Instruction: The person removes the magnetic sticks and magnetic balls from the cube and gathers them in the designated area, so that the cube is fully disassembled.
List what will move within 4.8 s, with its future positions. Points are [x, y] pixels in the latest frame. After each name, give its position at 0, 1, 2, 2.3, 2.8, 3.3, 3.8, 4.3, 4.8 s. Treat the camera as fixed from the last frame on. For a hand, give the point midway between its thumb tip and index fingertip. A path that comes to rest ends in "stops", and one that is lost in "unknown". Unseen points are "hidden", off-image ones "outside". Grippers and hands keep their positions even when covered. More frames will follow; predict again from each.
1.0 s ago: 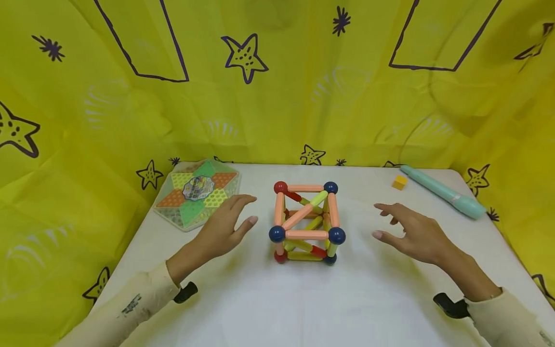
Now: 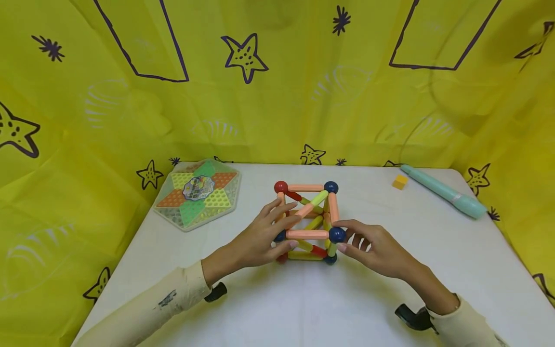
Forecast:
left hand: [304, 231] [311, 239] stops

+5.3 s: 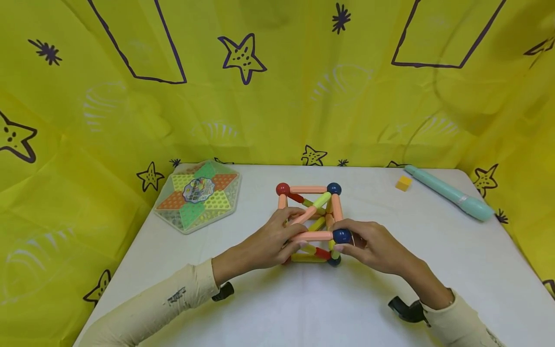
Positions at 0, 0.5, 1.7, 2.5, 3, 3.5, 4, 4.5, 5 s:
dark blue magnetic ball: [342, 236] [344, 237] [353, 233] [358, 231] [360, 231] [368, 231] [397, 214] [394, 208] [377, 213]
short light green magnetic stick: hidden hidden [339, 237] [340, 236] [340, 235] [347, 234] [378, 230] [395, 229] [388, 219]
right hand: [338, 242] [342, 239] [350, 235] [351, 235] [350, 231] [367, 229] [395, 214] [395, 206] [375, 213]

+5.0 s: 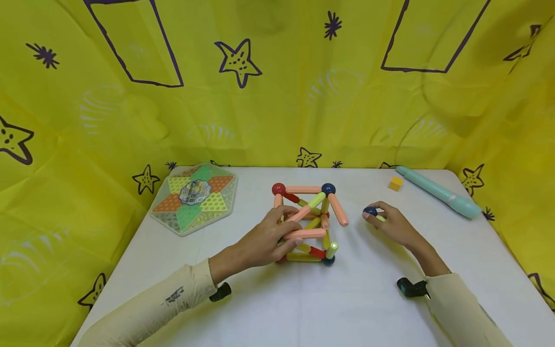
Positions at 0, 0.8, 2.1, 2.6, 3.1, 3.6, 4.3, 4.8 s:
dark blue magnetic ball: [370, 212] [362, 204] [368, 207] stops
short light green magnetic stick: [381, 218] [371, 203] [379, 205] [380, 206] [383, 219] [363, 242] [349, 243] [343, 240]
right hand: [369, 212] [363, 205] [370, 209] [373, 204] [378, 220] [360, 244] [350, 247] [346, 244]

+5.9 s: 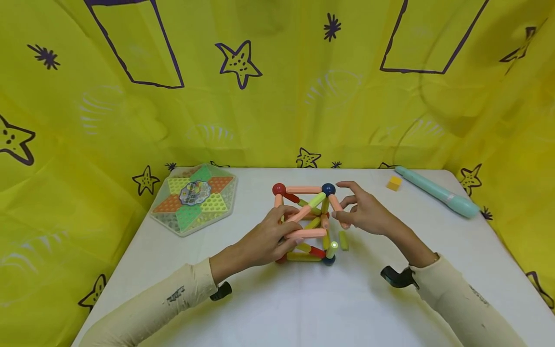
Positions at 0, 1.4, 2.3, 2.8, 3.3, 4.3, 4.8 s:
long pink magnetic stick: [339, 211] [370, 253] [351, 281] stops
long light green magnetic stick: [332, 250] [332, 250] [332, 250] [332, 250] [334, 245] [366, 260] [362, 275]
right hand: [339, 199] [358, 239] [347, 276] [345, 257] [335, 257] [366, 259] [361, 277]

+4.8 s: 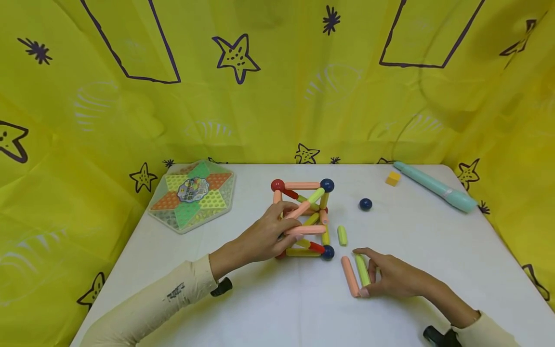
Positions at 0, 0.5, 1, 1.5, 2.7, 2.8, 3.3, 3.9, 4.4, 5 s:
long pink magnetic stick: [305, 229] [305, 229] [305, 229] [306, 230] [304, 230] [304, 229] [302, 231] [301, 231] [311, 233] [381, 252]
left hand: [305, 236] [306, 237] [306, 235] [305, 235] [293, 207] [289, 194] [297, 185] stops
right hand: [360, 272] [356, 276] [357, 264] [318, 235] [304, 233] [300, 231] [292, 235] [290, 238] [301, 239] [370, 239]

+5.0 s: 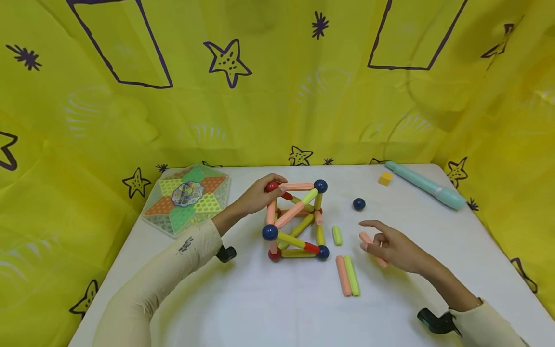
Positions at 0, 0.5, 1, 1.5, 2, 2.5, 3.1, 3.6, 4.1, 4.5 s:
long pink magnetic stick: [374, 251] [369, 271] [358, 273] stops
long pink magnetic stick: [318, 217] [318, 217] [318, 217] [318, 217] [322, 216] [326, 213] [325, 212] [325, 214] [357, 230] [383, 263]
right hand: [363, 238] [364, 267] [359, 265] [337, 214] [328, 214] [330, 213] [327, 213] [328, 216] [350, 221] [375, 257]

